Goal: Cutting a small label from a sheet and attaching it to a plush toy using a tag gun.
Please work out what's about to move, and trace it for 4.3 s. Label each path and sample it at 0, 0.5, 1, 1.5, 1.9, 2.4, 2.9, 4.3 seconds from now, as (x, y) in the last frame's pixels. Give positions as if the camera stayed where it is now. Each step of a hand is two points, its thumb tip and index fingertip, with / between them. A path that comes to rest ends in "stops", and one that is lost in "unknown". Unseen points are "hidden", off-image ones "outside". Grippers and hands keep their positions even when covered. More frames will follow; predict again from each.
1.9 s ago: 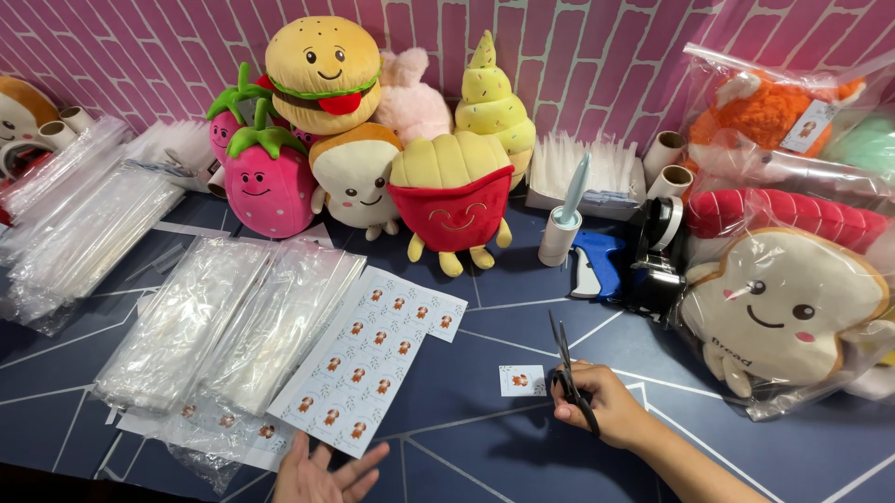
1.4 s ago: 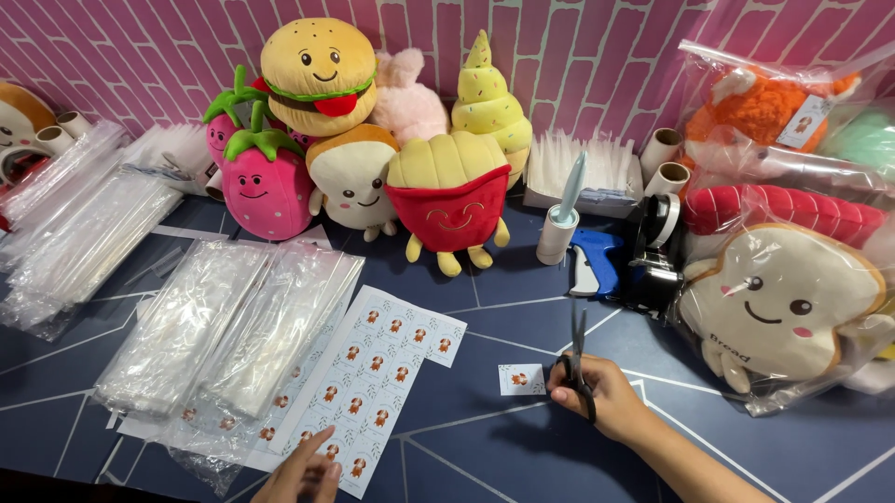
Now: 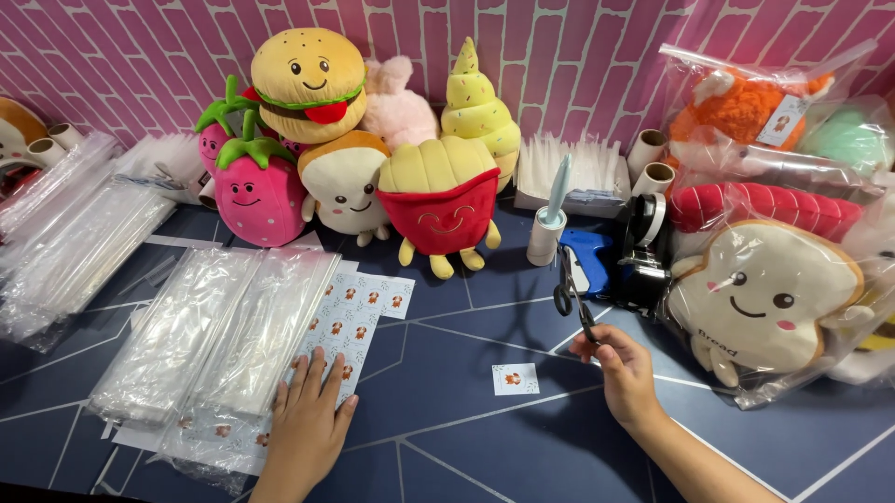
black-handled scissors: (575, 296) (585, 287) (558, 325) (516, 290) (515, 273) stops
small cut-out fox label: (515, 379) (515, 379) (515, 379) (515, 379) (515, 379) (518, 379) (514, 379) (458, 315)
left hand: (354, 396)/(340, 356) (371, 396)/(343, 351) (365, 389)/(330, 343) (385, 393)/(364, 343) (467, 405)/(459, 357) (521, 399)/(508, 362) (512, 386)/(510, 369) (444, 316)/(439, 304)
right hand: (603, 348)/(580, 340) (625, 319)/(610, 346) (598, 351)/(598, 373) (537, 314)/(553, 331) (531, 294)/(536, 293) (580, 321)/(584, 325) (570, 334)/(572, 336) (527, 298)/(540, 309)

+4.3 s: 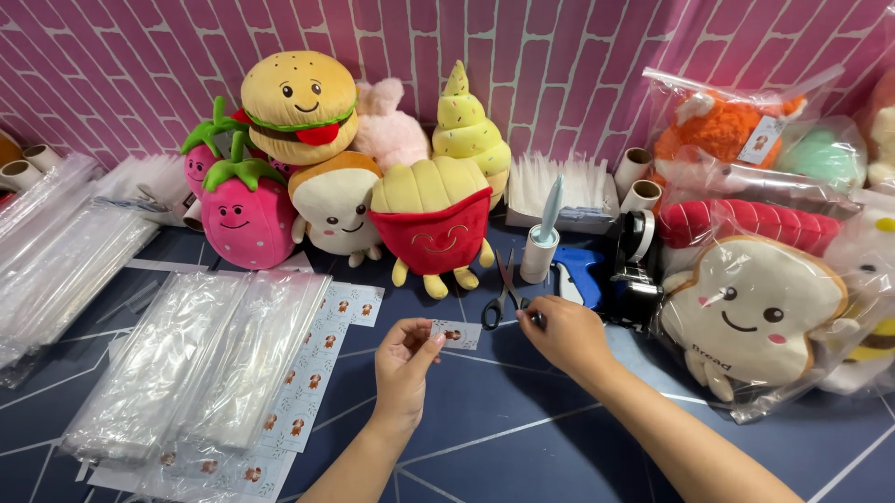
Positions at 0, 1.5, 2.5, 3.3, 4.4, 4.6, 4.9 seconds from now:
black-handled scissors: (508, 291) (589, 356) (551, 413) stops
small cut-out fox label: (454, 335) (489, 340) (512, 354) (512, 357) (517, 363) stops
left hand: (440, 336)/(435, 325) (482, 328)/(489, 330) (515, 367)/(509, 382) (516, 368)/(505, 401) (522, 374)/(509, 404) stops
right hand: (521, 316)/(535, 326) (559, 399)/(564, 390) (543, 456)/(539, 445) (537, 451)/(540, 446) stops

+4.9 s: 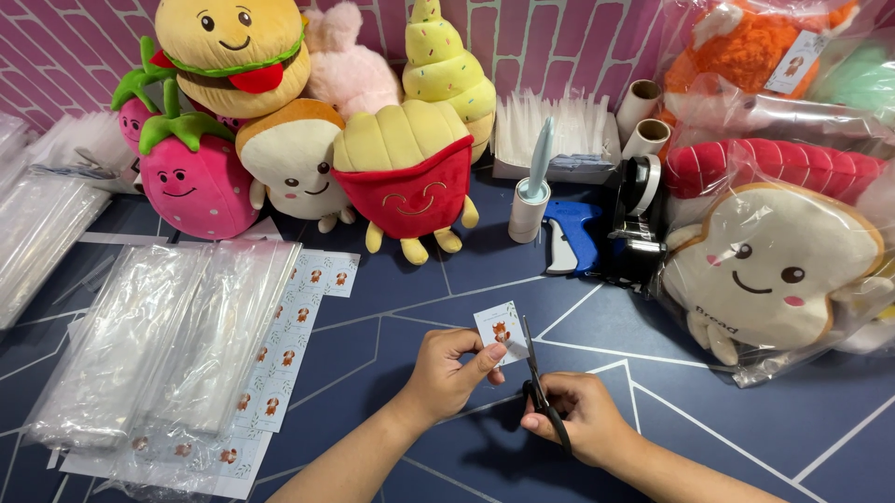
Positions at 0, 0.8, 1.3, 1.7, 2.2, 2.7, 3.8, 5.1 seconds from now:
left hand: (504, 347)/(493, 375) (504, 346)/(496, 374) (503, 344)/(497, 339) (518, 379)/(488, 292) (518, 370)/(494, 300) (518, 369)/(494, 300) (517, 366)/(491, 301) (519, 392)/(498, 313)
right hand: (520, 419)/(532, 420) (518, 414)/(543, 419) (518, 411)/(547, 417) (519, 409)/(548, 417) (520, 408)/(547, 416) (519, 406)/(547, 416) (518, 404)/(554, 415) (526, 413)/(534, 414)

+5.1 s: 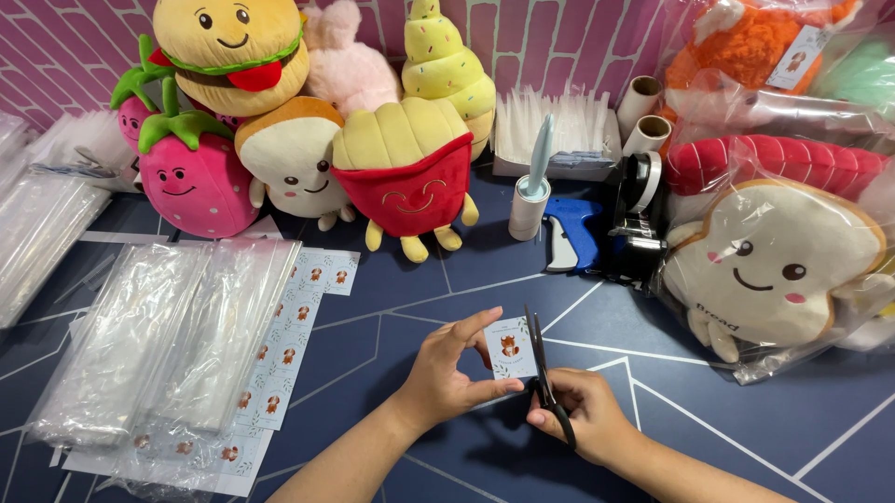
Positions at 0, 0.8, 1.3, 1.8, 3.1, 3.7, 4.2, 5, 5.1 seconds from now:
black-handled scissors: (540, 370) (540, 372) (540, 369) (541, 369) (550, 363) (596, 327) (617, 329) (562, 341) (558, 342)
small cut-out fox label: (509, 347) (510, 344) (510, 342) (510, 341) (510, 341) (532, 378) (536, 342) (523, 330) (522, 330)
left hand: (520, 392)/(499, 314) (523, 382)/(502, 318) (522, 381)/(503, 315) (523, 380)/(502, 314) (523, 380)/(501, 313) (524, 414)/(542, 337) (541, 389)/(522, 322) (513, 353)/(483, 333) (513, 353)/(483, 334)
right hand: (527, 414)/(535, 415) (519, 408)/(548, 417) (520, 405)/(554, 414) (520, 405)/(555, 414) (528, 391)/(554, 407) (555, 359)/(564, 353) (569, 343)/(580, 343) (544, 371)/(559, 377) (538, 376)/(560, 384)

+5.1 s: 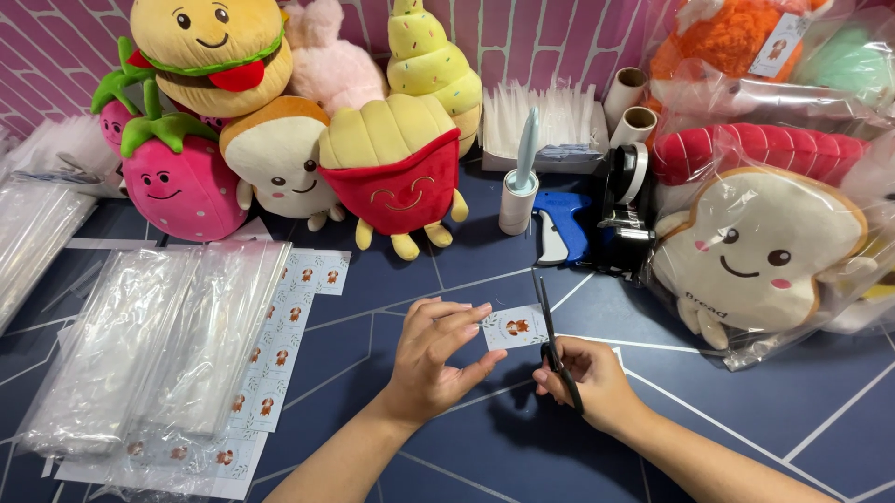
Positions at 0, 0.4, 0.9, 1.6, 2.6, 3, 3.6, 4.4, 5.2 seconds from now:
small cut-out fox label: (513, 327) (509, 323) (509, 324) (508, 320) (495, 309) stops
left hand: (505, 351)/(474, 333) (504, 347)/(471, 330) (504, 346)/(473, 330) (501, 343)/(470, 325) (490, 333)/(455, 308) stops

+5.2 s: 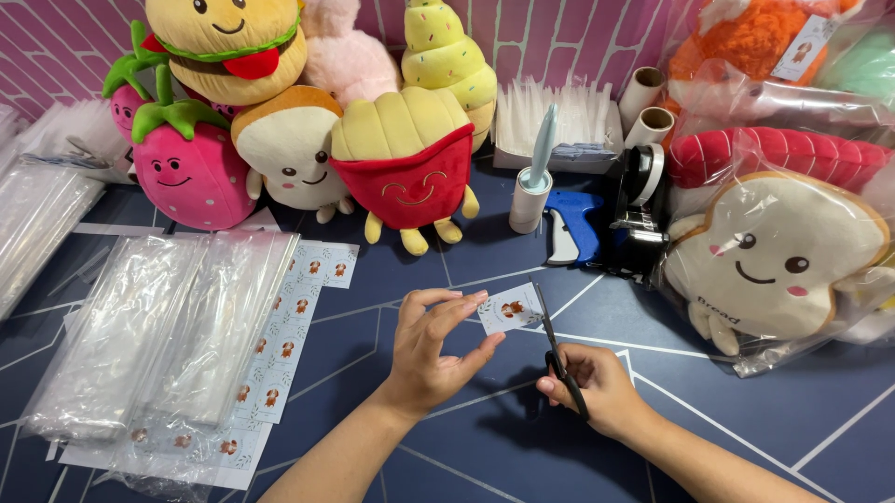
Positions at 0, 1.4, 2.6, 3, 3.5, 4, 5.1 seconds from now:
black-handled scissors: (554, 347) (555, 343) (555, 343) (556, 341) (555, 340) (554, 341) (570, 312)
right hand: (536, 380)/(564, 389) (536, 379)/(561, 386) (535, 374)/(565, 386) (535, 369)/(570, 385) (537, 373)/(565, 382) (535, 371)/(564, 384) (552, 353)/(554, 310)

